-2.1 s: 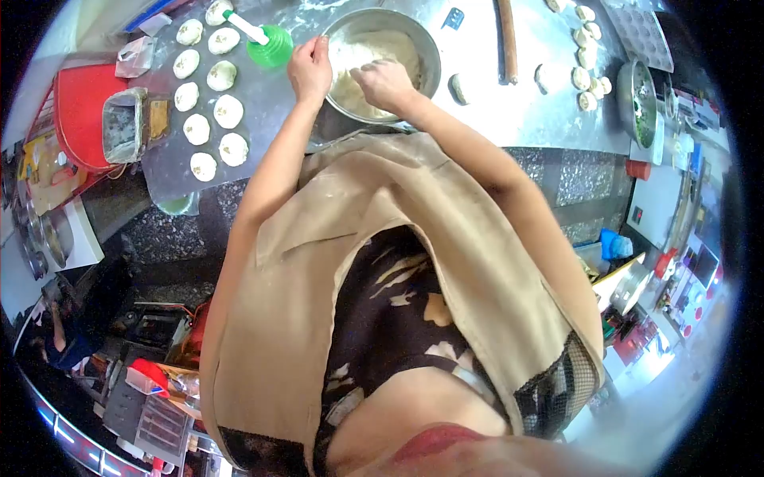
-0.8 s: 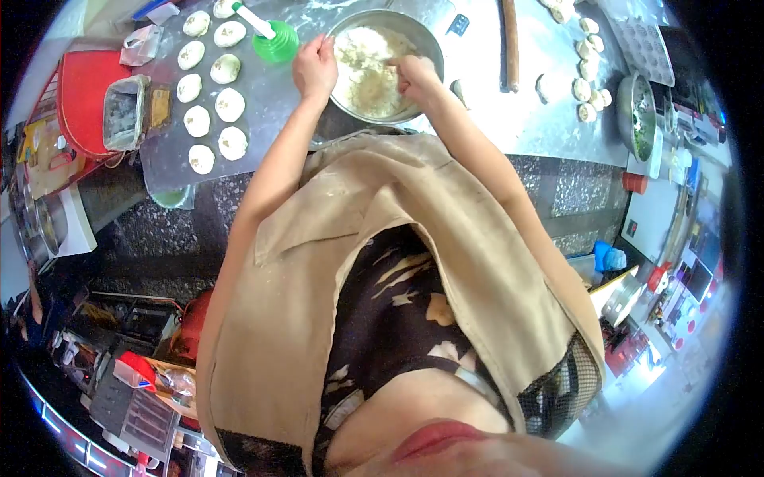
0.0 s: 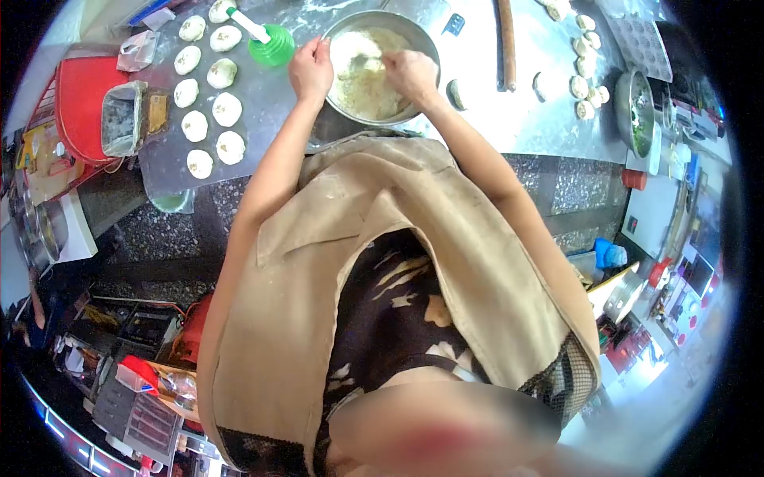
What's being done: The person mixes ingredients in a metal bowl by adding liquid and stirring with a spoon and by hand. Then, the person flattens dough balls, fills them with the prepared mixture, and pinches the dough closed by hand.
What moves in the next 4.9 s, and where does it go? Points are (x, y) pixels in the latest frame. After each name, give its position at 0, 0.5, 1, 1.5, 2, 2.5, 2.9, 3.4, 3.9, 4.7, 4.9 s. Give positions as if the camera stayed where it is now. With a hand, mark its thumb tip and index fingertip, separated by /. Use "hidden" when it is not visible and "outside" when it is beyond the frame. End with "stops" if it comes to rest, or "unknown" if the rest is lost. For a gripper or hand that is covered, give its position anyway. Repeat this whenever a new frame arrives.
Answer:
metal spoon: (376, 61) (370, 58) (364, 55) (405, 58) hidden hidden hidden (393, 100) (401, 48) (404, 39) (405, 37)
right hand: (389, 64)/(388, 64) (363, 82)/(363, 83) (381, 64)/(376, 62) (418, 69)/(421, 68) (384, 63)/(379, 62) (374, 86)/(372, 84) (400, 77)/(403, 78) (412, 106)/(415, 106) (420, 66)/(423, 68) (394, 62)/(396, 64) (395, 88)/(394, 88)

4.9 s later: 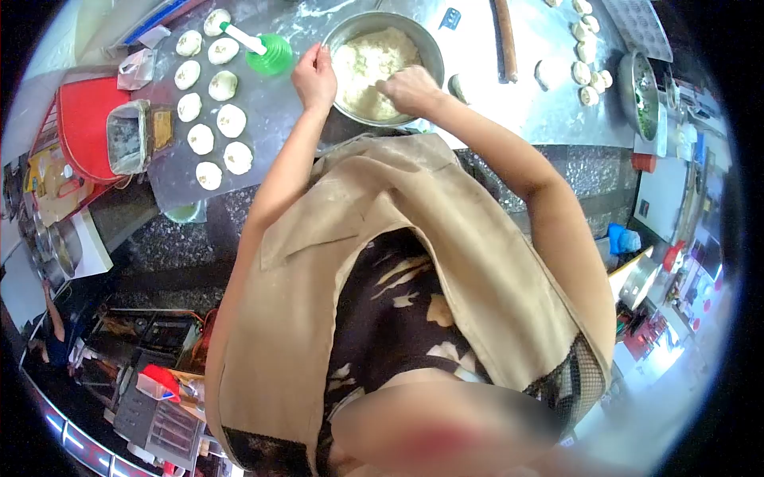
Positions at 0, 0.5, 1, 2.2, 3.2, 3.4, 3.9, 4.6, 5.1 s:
metal mixing bowl with pale filling: (384, 69) (383, 69) (384, 68) (392, 71) (385, 69) (390, 64) (415, 67) (394, 78) (378, 77)
metal spoon: (401, 36) (402, 30) (405, 78) (414, 81) (483, 51) stops
left hand: (324, 48)/(319, 45) (325, 48)/(319, 44) (325, 48)/(320, 44) (394, 84)/(425, 77) (331, 83)/(317, 66) (333, 69)/(325, 50) (369, 84)/(352, 68) (341, 54)/(334, 32) (320, 74)/(304, 54)
right hand: (395, 88)/(395, 89) (415, 52)/(415, 55) (434, 107)/(422, 84) (462, 114)/(444, 92) (393, 39)/(397, 40) (344, 62)/(349, 59) (362, 65)/(372, 68) (385, 114)/(384, 115) (368, 121)/(371, 120)

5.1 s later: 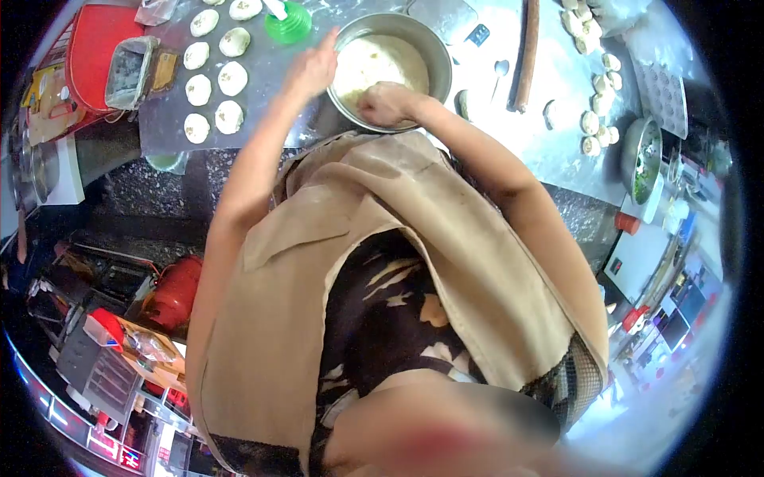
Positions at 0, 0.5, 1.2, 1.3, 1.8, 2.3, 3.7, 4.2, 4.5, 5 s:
metal mixing bowl with pale filling: (389, 72) (375, 67) (369, 63) (366, 62) (376, 68) (378, 69) (405, 75) (450, 74) (435, 72) (439, 71)
small dough ball: (464, 105) (464, 105) (464, 105) (464, 105) (464, 105) (464, 105) (518, 92) (561, 68) (546, 70) (543, 57)
left hand: (332, 53)/(323, 30) (321, 60)/(301, 33) (319, 84)/(294, 61) (306, 64)/(290, 38) (327, 86)/(304, 59) (328, 84)/(309, 56) (368, 92)/(340, 66) (426, 95)/(399, 75) (409, 98)/(387, 83) (421, 96)/(399, 83)
right hand: (367, 112)/(370, 112) (349, 97)/(352, 98) (326, 57)/(331, 53) (329, 89)/(328, 83) (364, 69)/(362, 67) (391, 87)/(381, 73) (515, 111)/(534, 98) (572, 72)/(565, 68) (542, 80)/(556, 54) (559, 96)/(566, 85)

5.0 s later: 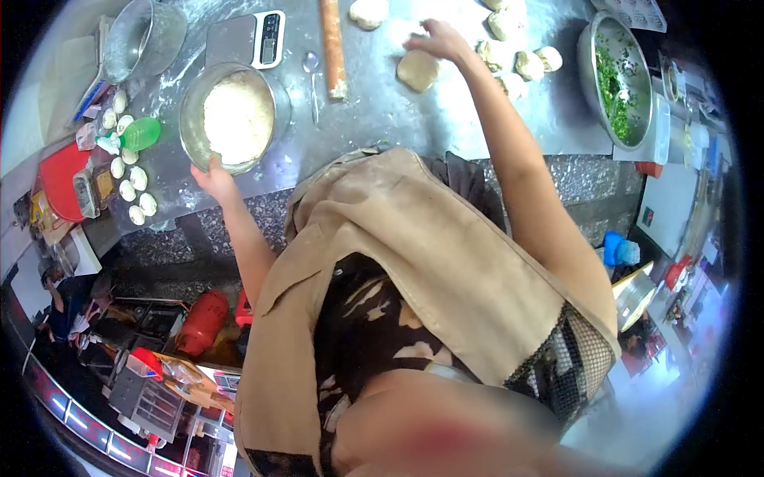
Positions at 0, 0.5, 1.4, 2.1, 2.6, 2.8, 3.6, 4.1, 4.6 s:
pale dough piece: (418, 70) (308, 93) (219, 150) (217, 201) (211, 202) (219, 182) (223, 183) (176, 191) (177, 168)
left hand: (214, 154)/(199, 152) (257, 125)/(270, 78) (234, 159)/(206, 140) (209, 211)/(187, 206) (215, 206)/(184, 194) (220, 198)/(188, 186) (225, 174)/(210, 163) (169, 191)/(165, 176) (165, 170)/(168, 154)
right hand: (404, 46)/(422, 25) (323, 78)/(319, 61) (242, 142)/(235, 120) (232, 184)/(217, 175) (222, 197)/(210, 188) (235, 173)/(226, 163) (249, 197)/(260, 187) (303, 99)/(303, 88) (297, 88)/(299, 85)

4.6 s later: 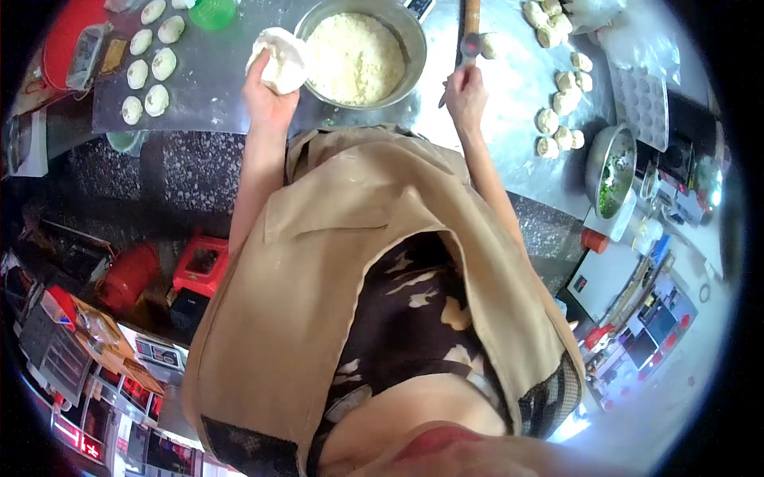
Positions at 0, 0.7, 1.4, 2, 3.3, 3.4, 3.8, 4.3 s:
metal spoon: (461, 66) (351, 73) (348, 88) (374, 75) hidden hidden hidden hidden
pale dough piece: (278, 61) (285, 62) (286, 59) (307, 46) (361, 58) (364, 61) (371, 68) (377, 59)
left hand: (263, 54)/(271, 41) (276, 52)/(282, 40) (278, 51)/(282, 40) (282, 37)/(300, 27) (367, 50)/(370, 36) (371, 54)/(375, 39) (380, 66)/(392, 44) (384, 50)/(392, 41)
right hand: (456, 72)/(453, 70) (361, 61)/(362, 63) (363, 93)/(363, 88) (400, 79)/(400, 75) (396, 51)/(396, 42) (396, 58)/(394, 54) (401, 65)/(402, 57) (403, 67)/(406, 65)

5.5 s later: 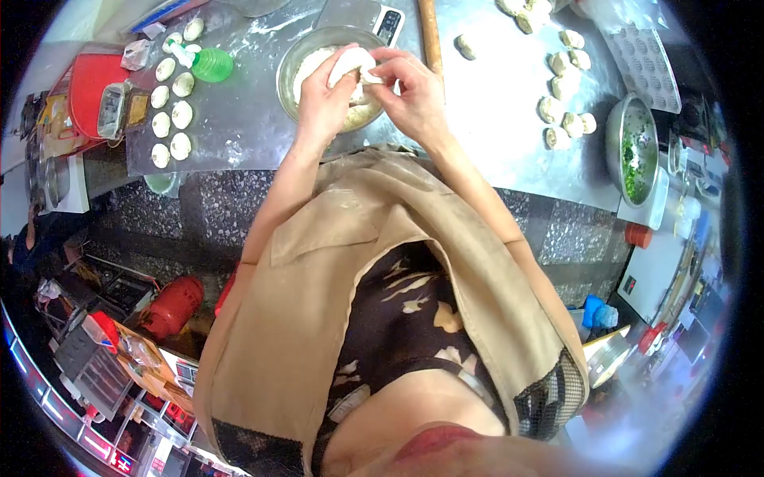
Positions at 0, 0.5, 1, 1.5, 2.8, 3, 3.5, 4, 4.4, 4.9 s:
pale dough piece: (353, 72) (369, 85) (354, 96) (393, 103) (476, 76) (478, 77) (495, 79) hidden hidden hidden
pale dough piece: (550, 110) (550, 110) (550, 110) (550, 110) (550, 110) (550, 110) (532, 92) (502, 77) (433, 58) (437, 53)
left hand: (349, 72)/(356, 50) (357, 83)/(363, 51) (334, 63)/(378, 64) (382, 61)/(408, 79) (488, 81)/(477, 61) (489, 85)/(482, 63) (514, 99)/(500, 72) (530, 82)/(515, 60) (413, 28)/(432, 10) (457, 97)/outside
right hand: (376, 82)/(379, 75) (391, 95)/(389, 87) (370, 104)/(375, 89) (406, 106)/(406, 97) (490, 89)/(474, 87) (536, 102)/(540, 100) (539, 92)/(546, 87) (541, 75)/(524, 69) (494, 51)/(471, 51) (505, 52)/(432, 25)

